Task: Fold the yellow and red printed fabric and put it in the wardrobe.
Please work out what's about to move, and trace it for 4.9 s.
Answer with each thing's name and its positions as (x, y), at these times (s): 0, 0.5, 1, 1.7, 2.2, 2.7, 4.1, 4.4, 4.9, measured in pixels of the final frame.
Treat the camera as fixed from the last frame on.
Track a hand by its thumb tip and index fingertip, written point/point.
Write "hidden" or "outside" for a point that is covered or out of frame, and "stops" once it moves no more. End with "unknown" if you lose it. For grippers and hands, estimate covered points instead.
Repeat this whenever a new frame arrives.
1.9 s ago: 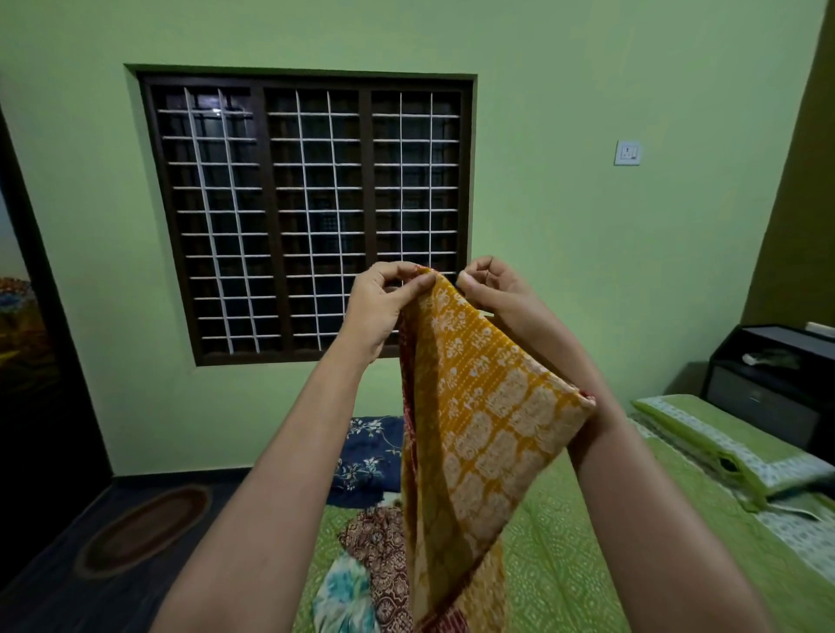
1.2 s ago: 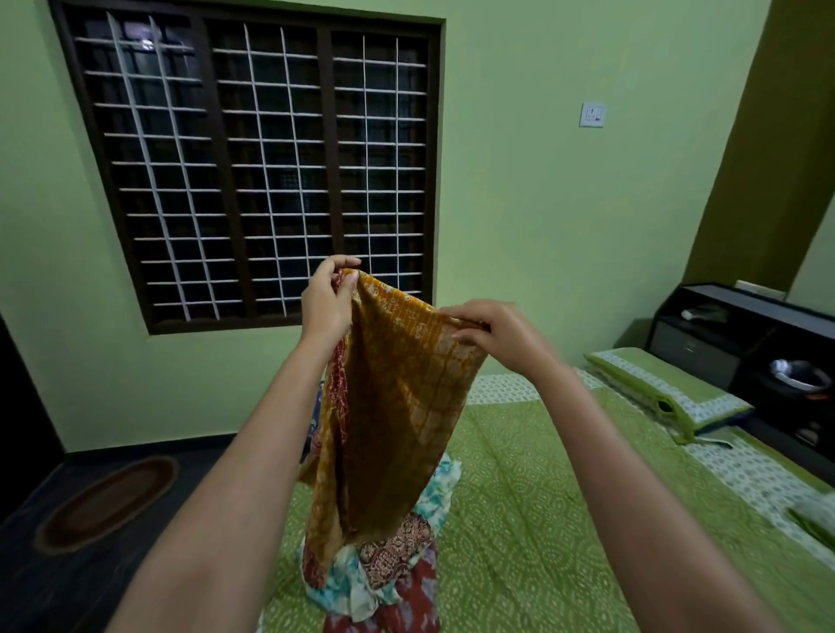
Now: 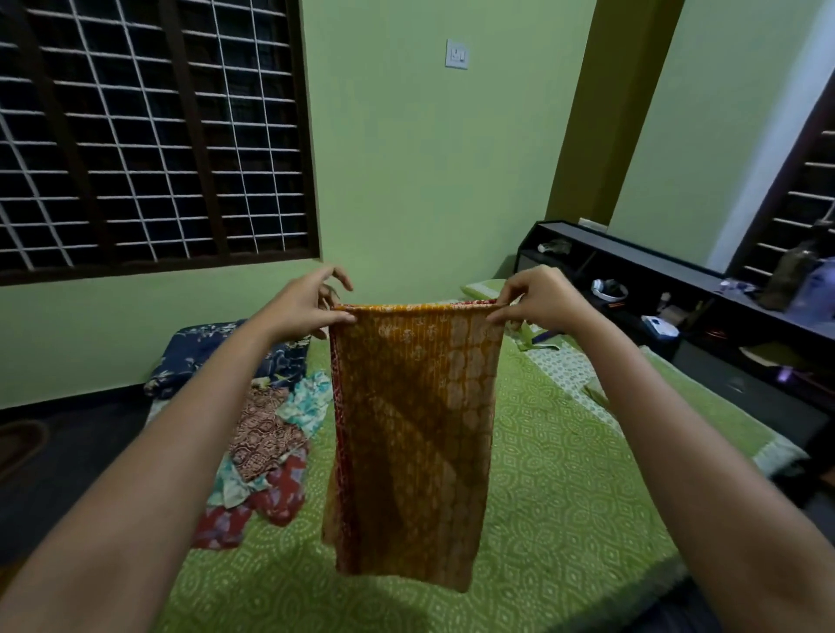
yellow and red printed fabric: (412, 441) (442, 400) (450, 305) (436, 435) (441, 466) (445, 503) (428, 475) (433, 484) (443, 488)
left hand: (352, 311)/(357, 289) (400, 309)/(400, 308) (413, 323)/(415, 319) (413, 494)/(403, 497) (434, 546)/(424, 549) (401, 470)/(401, 487) (339, 470)/(331, 474) (319, 516)/(312, 504) (392, 451)/(388, 450)
right hand: (490, 312)/(507, 305) (490, 303)/(485, 302) (490, 312)/(487, 309) (477, 500)/(485, 501) (487, 541)/(487, 544) (473, 500)/(484, 505) (375, 497)/(388, 491) (388, 482)/(401, 476) (422, 458)/(423, 458)

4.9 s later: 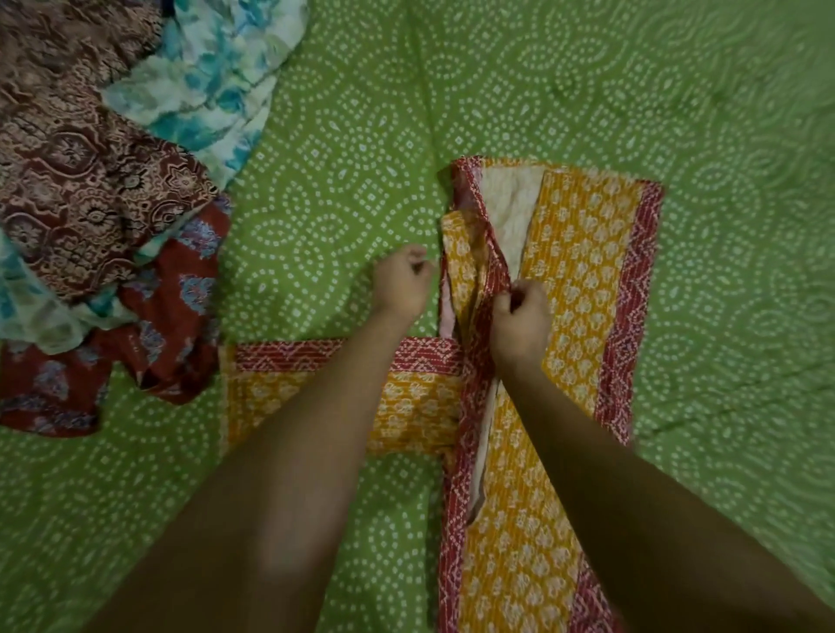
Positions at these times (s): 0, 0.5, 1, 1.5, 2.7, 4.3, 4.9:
yellow and red printed fabric: (541, 385) (548, 381) (526, 386) (514, 390) (527, 391) (526, 406) (555, 408)
left hand: (432, 260)/(424, 249) (436, 223)/(432, 213) (249, 356)/(258, 357) (276, 357)/(268, 333) (267, 385)/(225, 391) (363, 374)/(327, 360) (562, 439)/(513, 374)
right hand: (506, 291)/(508, 289) (503, 290)/(515, 285) (333, 491)/(330, 430) (371, 408)/(363, 364) (462, 325)/(486, 318) (554, 371)/(535, 370) (643, 453)/(624, 458)

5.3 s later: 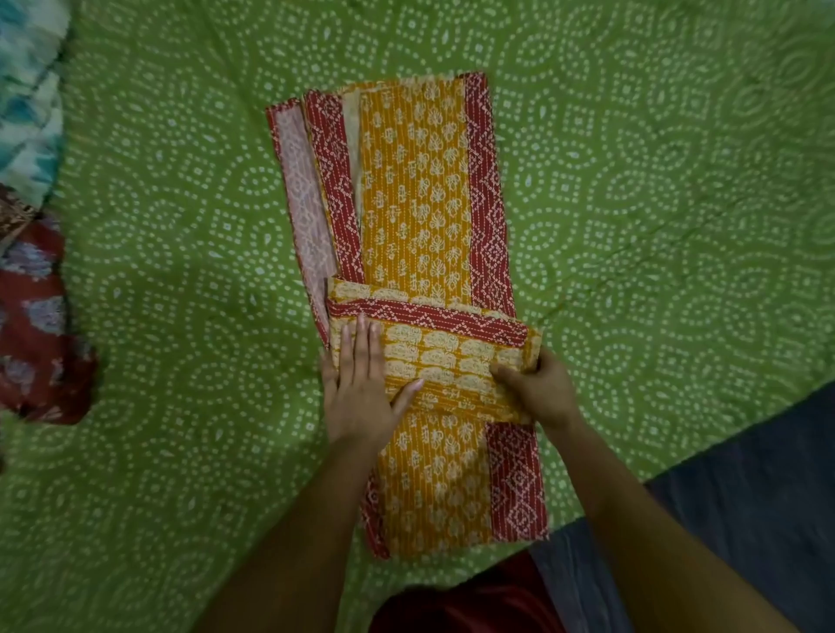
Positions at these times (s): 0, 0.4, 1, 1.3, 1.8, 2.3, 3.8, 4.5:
yellow and red printed fabric: (424, 320) (420, 319) (418, 307) (402, 253) (408, 303) (409, 295) (407, 210) (401, 214)
left hand: (415, 375)/(366, 326) (366, 434)/(380, 380) (384, 433)/(397, 394) (348, 328)/(348, 327) (353, 377)/(335, 422) (347, 350)/(324, 349) (414, 203)/(398, 163) (321, 247)/(274, 214)
right hand: (497, 364)/(508, 358) (474, 298)/(478, 290) (503, 408)/(469, 396) (479, 290)/(473, 312) (487, 407)/(489, 435) (492, 391)/(497, 403) (426, 210)/(440, 172) (466, 224)/(477, 232)

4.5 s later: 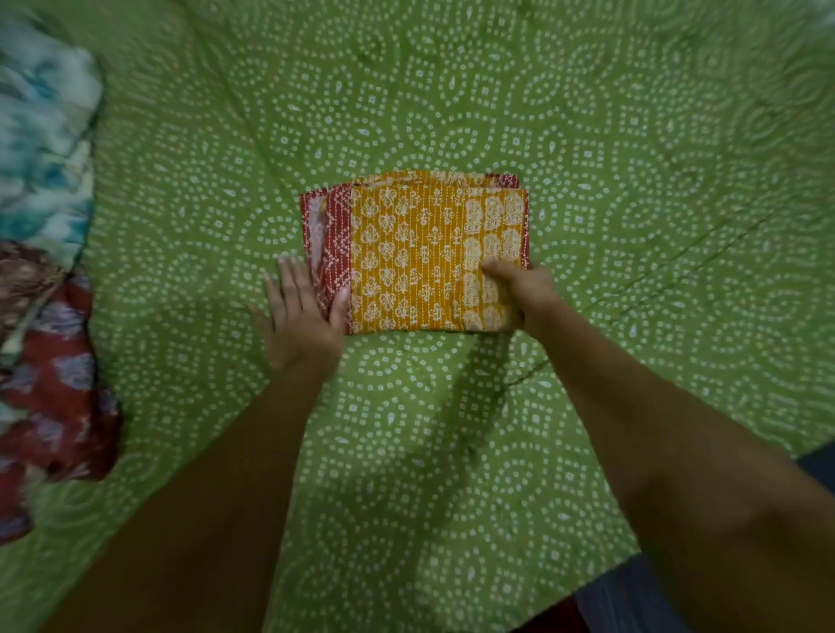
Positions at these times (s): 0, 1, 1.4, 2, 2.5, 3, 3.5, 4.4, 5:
yellow and red printed fabric: (417, 255) outside hidden hidden hidden hidden hidden hidden hidden

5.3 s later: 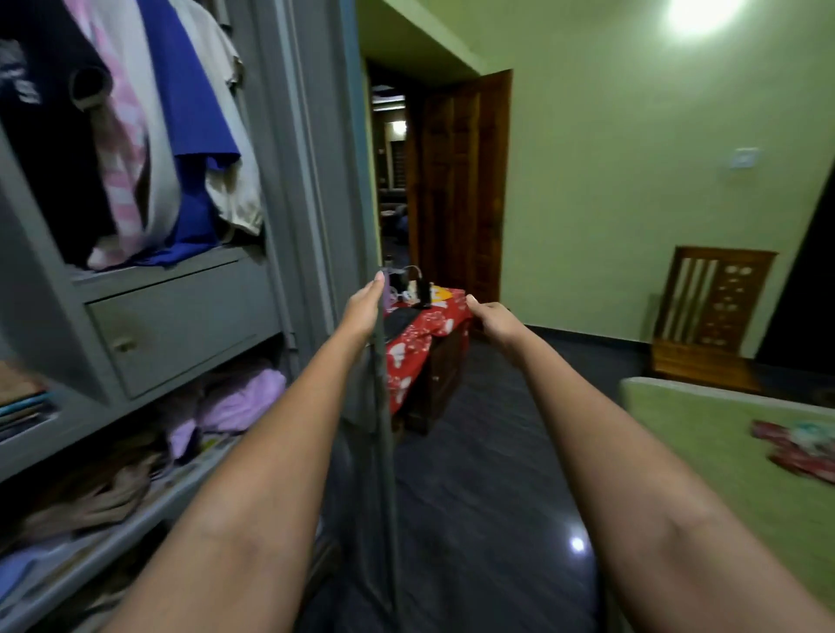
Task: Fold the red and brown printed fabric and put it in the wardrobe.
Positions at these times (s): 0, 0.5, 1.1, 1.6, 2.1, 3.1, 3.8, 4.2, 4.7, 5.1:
left hand: (390, 274)/(390, 283) (519, 253)/(512, 261) (544, 225)/(536, 232) (575, 192)/(569, 198) (638, 184)/(635, 188) outside (829, 377)/outside (789, 436)/(816, 443) (831, 382)/outside outside
right hand: (474, 298)/(467, 318) (607, 276)/(620, 291) (606, 240)/(620, 252) (626, 205)/(640, 216) (686, 190)/(700, 201) outside outside outside outside outside

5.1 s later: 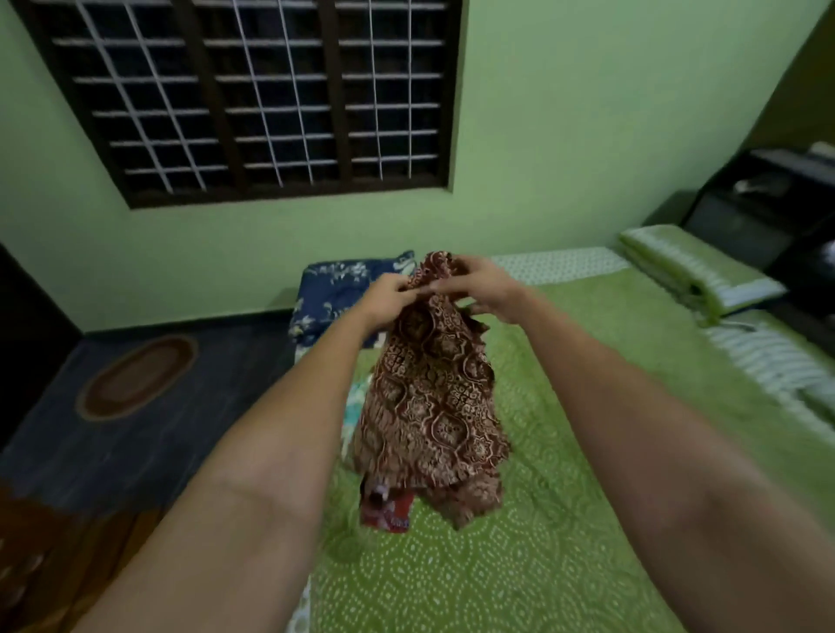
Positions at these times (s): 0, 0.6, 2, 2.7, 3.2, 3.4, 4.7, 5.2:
red and brown printed fabric: (433, 392) (415, 313) (451, 388) (412, 382) (435, 413) (429, 407) (435, 412) (421, 371)
left hand: (432, 291)/(427, 301) (442, 187)/(446, 201) (440, 232)/(423, 275) (414, 221)/(398, 246) (420, 244)/(429, 270) (400, 248)/(400, 268) (479, 340)/(443, 348) (423, 271)/(460, 285)
right hand: (431, 295)/(434, 284) (459, 260)/(463, 244) (432, 256)/(446, 262) (439, 302)/(460, 302) (433, 286)/(424, 293) (449, 271)/(450, 288) (485, 266)/(478, 275) (516, 327)/(504, 347)

